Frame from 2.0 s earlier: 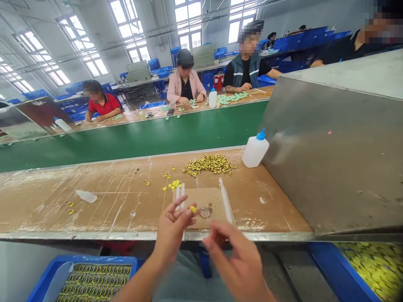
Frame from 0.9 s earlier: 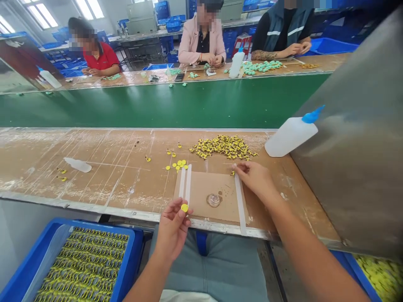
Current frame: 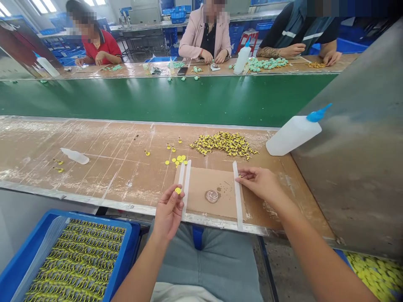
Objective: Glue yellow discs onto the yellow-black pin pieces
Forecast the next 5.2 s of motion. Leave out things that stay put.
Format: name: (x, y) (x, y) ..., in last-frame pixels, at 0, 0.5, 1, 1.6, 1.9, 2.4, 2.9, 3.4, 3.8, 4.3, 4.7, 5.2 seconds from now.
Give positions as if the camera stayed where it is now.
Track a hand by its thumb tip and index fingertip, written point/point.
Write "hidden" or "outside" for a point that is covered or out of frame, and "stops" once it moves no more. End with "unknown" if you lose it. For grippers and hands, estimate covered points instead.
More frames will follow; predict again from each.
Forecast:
yellow disc: (178, 191) (183, 183) (189, 184) (192, 185) (192, 185) (191, 185) (191, 185) (192, 185) (190, 187) (199, 208) (203, 215) (204, 215)
yellow-black pin piece: (239, 176) (239, 178) (239, 182) (213, 188) (210, 188) (209, 189) (213, 188) (210, 190) (218, 189) (210, 211) (208, 214) (207, 215)
left hand: (177, 192)/(174, 185) (183, 186)/(180, 179) (190, 186)/(187, 179) (193, 188)/(189, 177) (193, 188)/(190, 177) (192, 188)/(190, 178) (192, 188)/(190, 179) (192, 188)/(190, 180) (191, 190)/(189, 182) (199, 211)/(197, 202) (202, 219)/(201, 208) (204, 218)/(202, 208)
right hand: (237, 178)/(237, 171) (242, 184)/(237, 180) (245, 184)/(245, 180) (219, 189)/(216, 184) (217, 190)/(213, 187) (216, 192)/(212, 190) (220, 190)/(217, 189) (218, 191)/(212, 188) (225, 188)/(227, 183) (217, 214)/(224, 208) (215, 218)/(221, 214) (213, 221)/(220, 216)

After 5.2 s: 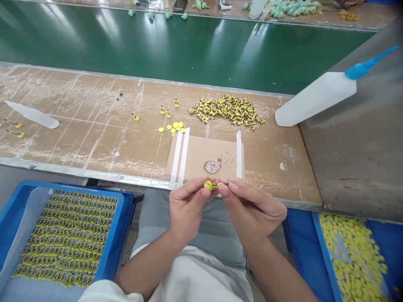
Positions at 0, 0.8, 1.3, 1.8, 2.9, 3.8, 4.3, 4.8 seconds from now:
yellow disc: (208, 185) (209, 186) (210, 186) (211, 187) (211, 190) (215, 191) (218, 194) (218, 200)
yellow-black pin piece: (215, 186) (215, 188) (216, 188) (215, 189) (214, 190) (219, 189) (222, 189) (222, 192)
left hand: (209, 189)/(206, 178) (212, 191)/(205, 180) (212, 192)/(206, 179) (213, 192)/(207, 181) (211, 196)/(208, 183) (216, 195)/(210, 184) (217, 199)/(213, 186) (216, 200)/(215, 189)

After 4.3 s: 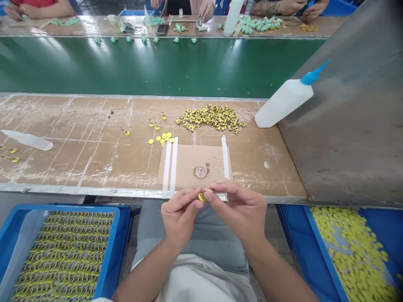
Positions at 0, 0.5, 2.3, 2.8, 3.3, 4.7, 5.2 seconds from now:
yellow disc: (201, 198) (201, 203) (169, 193) (140, 159) (125, 142) stops
yellow-black pin piece: (204, 193) (204, 195) (169, 187) (138, 155) (122, 139) stops
yellow disc: hidden hidden hidden hidden hidden (214, 180) (228, 186)
left hand: (202, 202)/(198, 191) (201, 203)/(198, 194) (119, 231)/(107, 192) unknown
right hand: (207, 196)/(212, 188) (205, 197)/(210, 190) (168, 186)/(171, 178) (127, 143)/(126, 142) (133, 140)/(134, 138) (222, 186)/(215, 183) (236, 193)/(227, 195)

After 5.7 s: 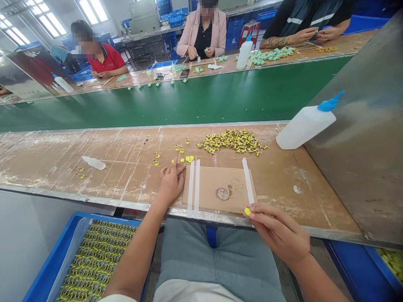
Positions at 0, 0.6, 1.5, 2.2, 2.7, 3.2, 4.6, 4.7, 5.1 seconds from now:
yellow disc: (248, 211) (245, 214) (239, 251) (230, 236) (228, 238) (229, 238) (196, 211) (196, 210) (195, 204)
left hand: (181, 175)/(180, 158) (178, 175)/(182, 160) (238, 254)/(237, 221) (231, 242)/(213, 213) (230, 243)/(217, 210) (231, 247)/(219, 213) (198, 213)/(187, 196) (198, 212)/(187, 195) (195, 206)/(190, 198)
right hand: (254, 216)/(248, 216) (250, 218)/(247, 220) (244, 255)/(242, 258) (233, 235)/(230, 245) (231, 235)/(231, 245) (232, 240)/(235, 250) (257, 154)/(260, 155) (258, 154)/(260, 154) (259, 160)/(257, 153)

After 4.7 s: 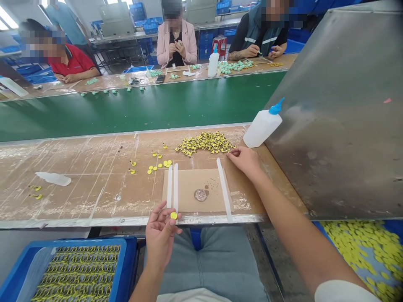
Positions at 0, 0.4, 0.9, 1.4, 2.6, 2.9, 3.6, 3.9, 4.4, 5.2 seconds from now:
yellow disc: (174, 216) (172, 210) (170, 202) (173, 194) (173, 194) (173, 194) (173, 194) (173, 194) (174, 194) (185, 214)
yellow-black pin piece: (228, 152) (229, 157) (229, 160) (220, 171) (199, 189) (199, 189) (200, 188) (199, 189) (206, 187) (190, 212)
left hand: (174, 218)/(164, 202) (172, 213)/(168, 204) (170, 203)/(168, 197) (172, 196)/(170, 190) (173, 197)/(171, 189) (173, 197)/(171, 189) (173, 197)/(171, 189) (173, 197)/(172, 190) (174, 197)/(172, 189) (184, 217)/(183, 206)
right hand: (229, 154)/(231, 153) (231, 159)/(229, 153) (227, 159)/(229, 159) (220, 170)/(222, 166) (205, 189)/(202, 186) (204, 190)/(200, 187) (205, 190)/(201, 187) (204, 191)/(199, 188) (209, 186)/(209, 177) (197, 214)/(195, 209)

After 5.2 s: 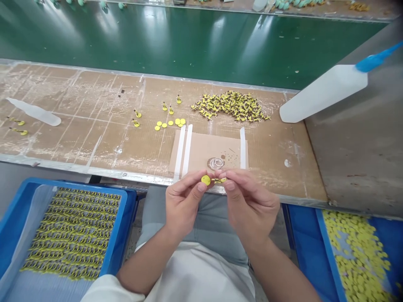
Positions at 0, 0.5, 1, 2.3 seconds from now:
right hand: (225, 183)/(227, 178) (220, 183)/(222, 178) (220, 182)/(221, 177) (217, 181)/(218, 176)

